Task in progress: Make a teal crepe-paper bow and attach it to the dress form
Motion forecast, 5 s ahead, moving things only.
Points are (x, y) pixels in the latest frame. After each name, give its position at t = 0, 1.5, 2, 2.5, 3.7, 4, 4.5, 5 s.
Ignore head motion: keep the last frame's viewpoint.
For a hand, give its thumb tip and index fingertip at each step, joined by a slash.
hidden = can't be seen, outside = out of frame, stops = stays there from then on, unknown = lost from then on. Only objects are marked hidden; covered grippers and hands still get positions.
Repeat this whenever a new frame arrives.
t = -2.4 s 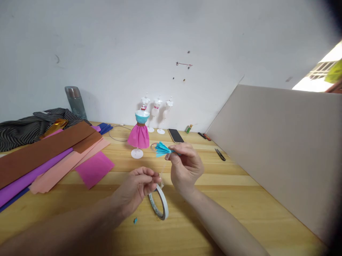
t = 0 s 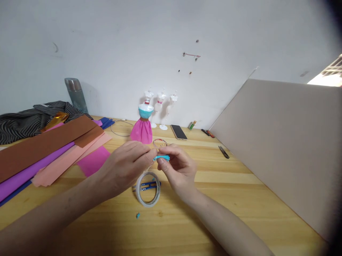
teal crepe-paper bow: (159, 158) (147, 155) (147, 156) (147, 151) (148, 153) stops
left hand: (150, 160)/(158, 159) (143, 154)/(138, 165) (141, 155)/(139, 164) (142, 151)/(141, 157) (145, 152)/(146, 157) (143, 151)/(144, 156) (145, 153)/(145, 158) (145, 153)/(144, 159)
right hand: (159, 159)/(158, 152) (151, 158)/(147, 150) (151, 161)/(146, 155) (154, 156)/(149, 156) (154, 151)/(150, 151) (153, 154)/(147, 149) (151, 155)/(151, 159) (152, 155)/(151, 157)

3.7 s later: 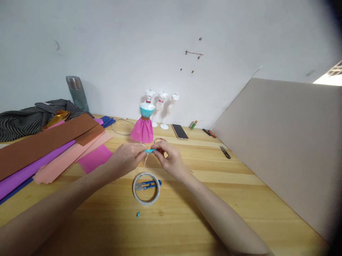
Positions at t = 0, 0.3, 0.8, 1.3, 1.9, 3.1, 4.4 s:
teal crepe-paper bow: (149, 151) (148, 151) (150, 153) (150, 153) (152, 154) hidden (144, 161)
white tape roll: (146, 189) (146, 189) (146, 189) (146, 189) (147, 189) (150, 187) (151, 184)
left hand: (146, 151)/(146, 156) (144, 150)/(145, 155) (146, 152)/(146, 157) (146, 152)/(145, 158) (149, 157)/(154, 160) unknown
right hand: (155, 150)/(151, 150) (154, 152)/(148, 148) (152, 153)/(152, 158) (152, 154)/(152, 156) (148, 156)/(154, 154) (149, 163)/(149, 160) (154, 159)/(152, 163)

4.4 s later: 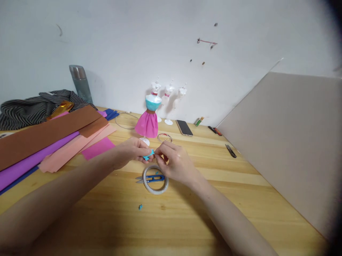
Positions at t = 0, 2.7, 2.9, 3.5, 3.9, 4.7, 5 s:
teal crepe-paper bow: (149, 155) (147, 150) (148, 149) (151, 139) (149, 132) (146, 127) (145, 127)
white tape roll: (156, 179) (157, 179) (156, 179) (155, 179) (154, 180) (151, 186) (136, 179)
left hand: (158, 155)/(154, 159) (150, 151)/(146, 158) (150, 149)/(147, 155) (150, 141)/(152, 145) (148, 136)/(150, 143) (143, 131)/(147, 139) (142, 130)/(145, 138)
right hand: (159, 154)/(156, 158) (155, 152)/(153, 157) (156, 151)/(153, 157) (155, 149)/(150, 145) (155, 149)/(150, 138) (163, 166)/(161, 168) (158, 184)/(154, 177)

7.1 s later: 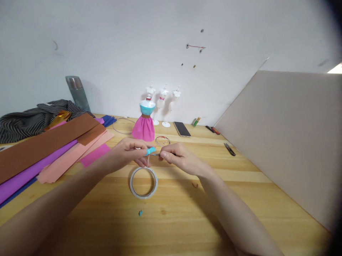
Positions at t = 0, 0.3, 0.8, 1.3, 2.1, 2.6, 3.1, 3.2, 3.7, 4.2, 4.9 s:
teal crepe-paper bow: (150, 151) (150, 152) (151, 155) (149, 151) (149, 150) (149, 150) (149, 151) (149, 150) (149, 153) (151, 157) (151, 159)
white tape roll: (143, 182) (142, 182) (145, 187) (141, 187) (141, 187) (141, 188) (141, 188) (141, 188) (140, 188) (140, 188) (153, 199)
blue thread snips: (159, 155) (159, 155) (159, 156) (157, 156) (157, 157) (155, 156) (155, 158) (155, 159) (164, 167) (166, 164) (167, 157)
right hand: (158, 152)/(163, 165) (158, 152)/(163, 164) (160, 154)/(170, 165) (157, 149)/(158, 165) (156, 149)/(155, 167) (153, 151)/(157, 166) (154, 154)/(157, 167) (155, 156)/(157, 168) (163, 166)/(174, 170) (162, 168)/(166, 171) (166, 162)/(170, 162)

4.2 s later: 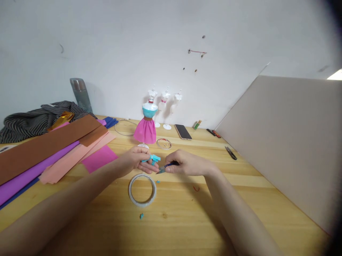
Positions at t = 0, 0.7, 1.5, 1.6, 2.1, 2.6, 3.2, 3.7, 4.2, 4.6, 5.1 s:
teal crepe-paper bow: (153, 159) (153, 162) (153, 151) (155, 153) (157, 157) (158, 157) (155, 158) (155, 152) (149, 149) stops
white tape roll: (142, 191) (155, 202) stops
blue thread snips: (169, 166) (170, 159) (168, 163) stops
left hand: (156, 158)/(150, 162) (157, 158)/(151, 162) (151, 151)/(155, 157) (152, 153)/(156, 158) (151, 157)/(156, 160) (149, 155)/(154, 158) (147, 155)/(153, 144) (159, 154)/(155, 158) (153, 148)/(147, 158) (153, 150)/(147, 157) (155, 149)/(150, 155)
right hand: (164, 171)/(168, 174) (168, 165)/(173, 165) (164, 150)/(158, 149) (168, 145)/(156, 144) (155, 165)/(157, 156) (158, 158)/(159, 158) (159, 158)/(156, 163) (158, 152)/(158, 156) (151, 161)/(151, 153) (158, 153)/(157, 156) (153, 151)/(157, 159)

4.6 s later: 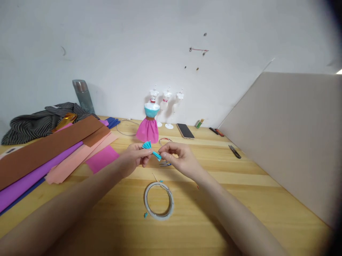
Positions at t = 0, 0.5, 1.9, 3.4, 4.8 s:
teal crepe-paper bow: (152, 151) (153, 150) (145, 179) (146, 193) (149, 186)
left hand: (156, 150)/(150, 157) (158, 149)/(153, 155) (149, 177)/(147, 182) (150, 196)/(145, 200) (152, 196)/(146, 201)
right hand: (161, 152)/(160, 156) (156, 151)/(160, 159) (151, 181)/(154, 190) (152, 191)/(147, 186) (154, 187)/(152, 191)

